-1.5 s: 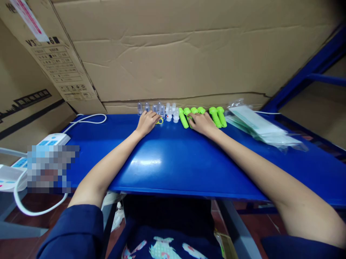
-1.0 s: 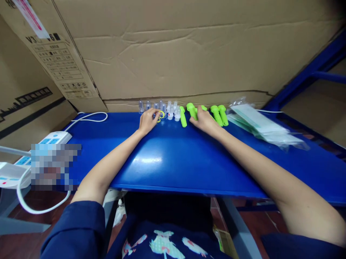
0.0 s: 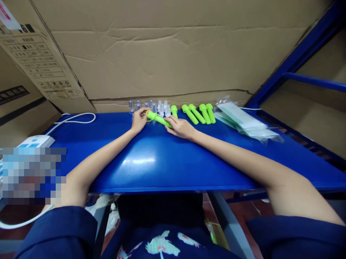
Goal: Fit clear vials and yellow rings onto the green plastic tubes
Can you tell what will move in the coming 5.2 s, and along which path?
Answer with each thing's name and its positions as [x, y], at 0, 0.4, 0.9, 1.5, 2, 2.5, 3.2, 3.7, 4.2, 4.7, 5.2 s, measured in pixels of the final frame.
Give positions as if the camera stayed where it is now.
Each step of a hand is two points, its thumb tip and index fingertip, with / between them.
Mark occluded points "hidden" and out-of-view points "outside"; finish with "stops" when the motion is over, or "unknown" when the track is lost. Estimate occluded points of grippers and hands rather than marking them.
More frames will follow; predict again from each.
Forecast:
green plastic tube: [160, 119] [161, 122] [163, 120] [163, 122] [163, 121] [165, 122] [169, 125] [171, 127] [171, 128] [171, 127] [174, 126]
yellow ring: [148, 114] [150, 117] [148, 115] [150, 119] [150, 117] [153, 116] [159, 116] [161, 116] [159, 117] [161, 116] [165, 114]
left hand: [148, 114]/[152, 111] [151, 115]/[153, 115] [150, 113]/[149, 113] [149, 118]/[151, 116] [150, 117]/[152, 113] [156, 120]/[156, 113] [164, 124]/[163, 113] [163, 122]/[161, 112] [161, 120]/[154, 113] [161, 119]/[155, 115] [162, 125]/[163, 118]
right hand: [166, 127]/[164, 120] [168, 128]/[165, 122] [169, 126]/[167, 119] [168, 128]/[165, 122] [169, 127]/[166, 121] [170, 128]/[165, 120] [164, 125]/[164, 109] [166, 130]/[160, 113] [166, 131]/[159, 115] [165, 130]/[161, 114] [166, 127]/[166, 113]

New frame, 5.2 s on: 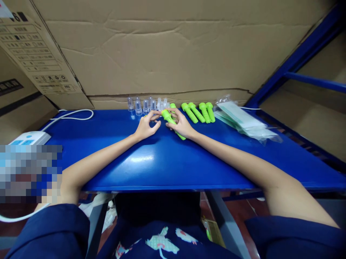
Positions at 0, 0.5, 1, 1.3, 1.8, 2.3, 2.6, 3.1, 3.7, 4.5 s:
left hand: [161, 123]/[162, 115] [161, 127]/[166, 112] [160, 127]/[167, 113] [160, 129]/[167, 116] [158, 127]/[164, 119] stops
right hand: [165, 125]/[165, 111] [165, 123]/[168, 111] [166, 122]/[167, 105] [165, 122]/[168, 109] [165, 123]/[169, 112] [165, 124]/[169, 114] [165, 125]/[171, 116] [166, 125]/[172, 115] [165, 124]/[173, 115] [164, 121]/[170, 111]

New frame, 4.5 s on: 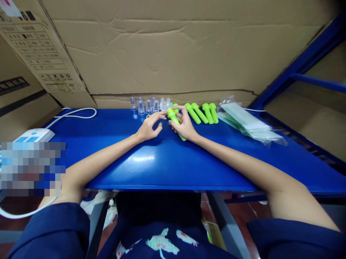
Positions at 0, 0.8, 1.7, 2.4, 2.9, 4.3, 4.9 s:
green plastic tube: [176, 124] [176, 124] [176, 124] [175, 124] [172, 124] [164, 119] [186, 104]
yellow ring: [169, 111] [169, 111] [171, 110] [170, 110] [169, 110] [155, 107] [182, 92]
left hand: [161, 125]/[166, 121] [161, 127]/[169, 120] [162, 128]/[169, 122] [163, 129]/[167, 121] [162, 126]/[169, 117] [153, 109]/[155, 106] [151, 108]/[151, 106]
right hand: [167, 121]/[173, 111] [168, 122]/[174, 114] [168, 120]/[176, 113] [168, 120]/[173, 114] [165, 123]/[164, 113] [168, 129]/[164, 119] [184, 116]/[185, 105]

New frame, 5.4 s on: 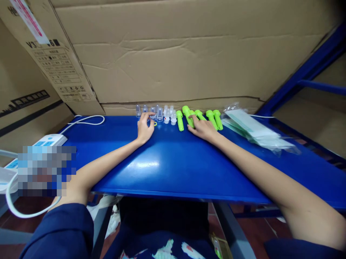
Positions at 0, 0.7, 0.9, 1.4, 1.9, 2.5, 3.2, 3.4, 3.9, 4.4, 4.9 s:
green plastic tube: [180, 120] [180, 120] [180, 120] [183, 124] [185, 130] [170, 133] [170, 133] [172, 133] [177, 131] [173, 127] [171, 128]
yellow ring: [155, 124] [155, 124] [155, 124] [154, 125] [154, 122] [158, 122] [162, 121] [165, 120] [171, 117] [167, 114] [167, 118]
left hand: [151, 120]/[155, 115] [153, 126]/[156, 125] [153, 126]/[154, 128] [155, 126]/[154, 126] [153, 121]/[154, 123] [158, 118]/[157, 121] [163, 122]/[162, 122] [166, 122]/[163, 121] [170, 120]/[166, 119] [167, 117]/[162, 117] [166, 118]/[167, 118]
right hand: [188, 125]/[190, 117] [186, 125]/[188, 120] [183, 125]/[180, 122] [182, 127]/[183, 127] [179, 130]/[183, 124] [170, 137]/[170, 129] [170, 137]/[169, 128] [168, 136]/[170, 121] [170, 131]/[165, 114] [166, 128]/[165, 113] [164, 128]/[168, 119]

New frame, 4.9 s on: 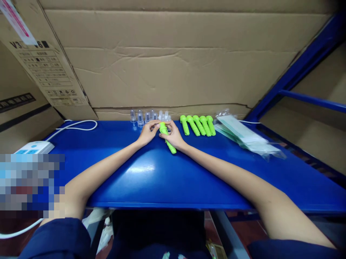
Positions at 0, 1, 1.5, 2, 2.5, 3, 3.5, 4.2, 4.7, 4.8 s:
left hand: [161, 124]/[162, 123] [160, 124]/[159, 126] [159, 128]/[162, 127] stops

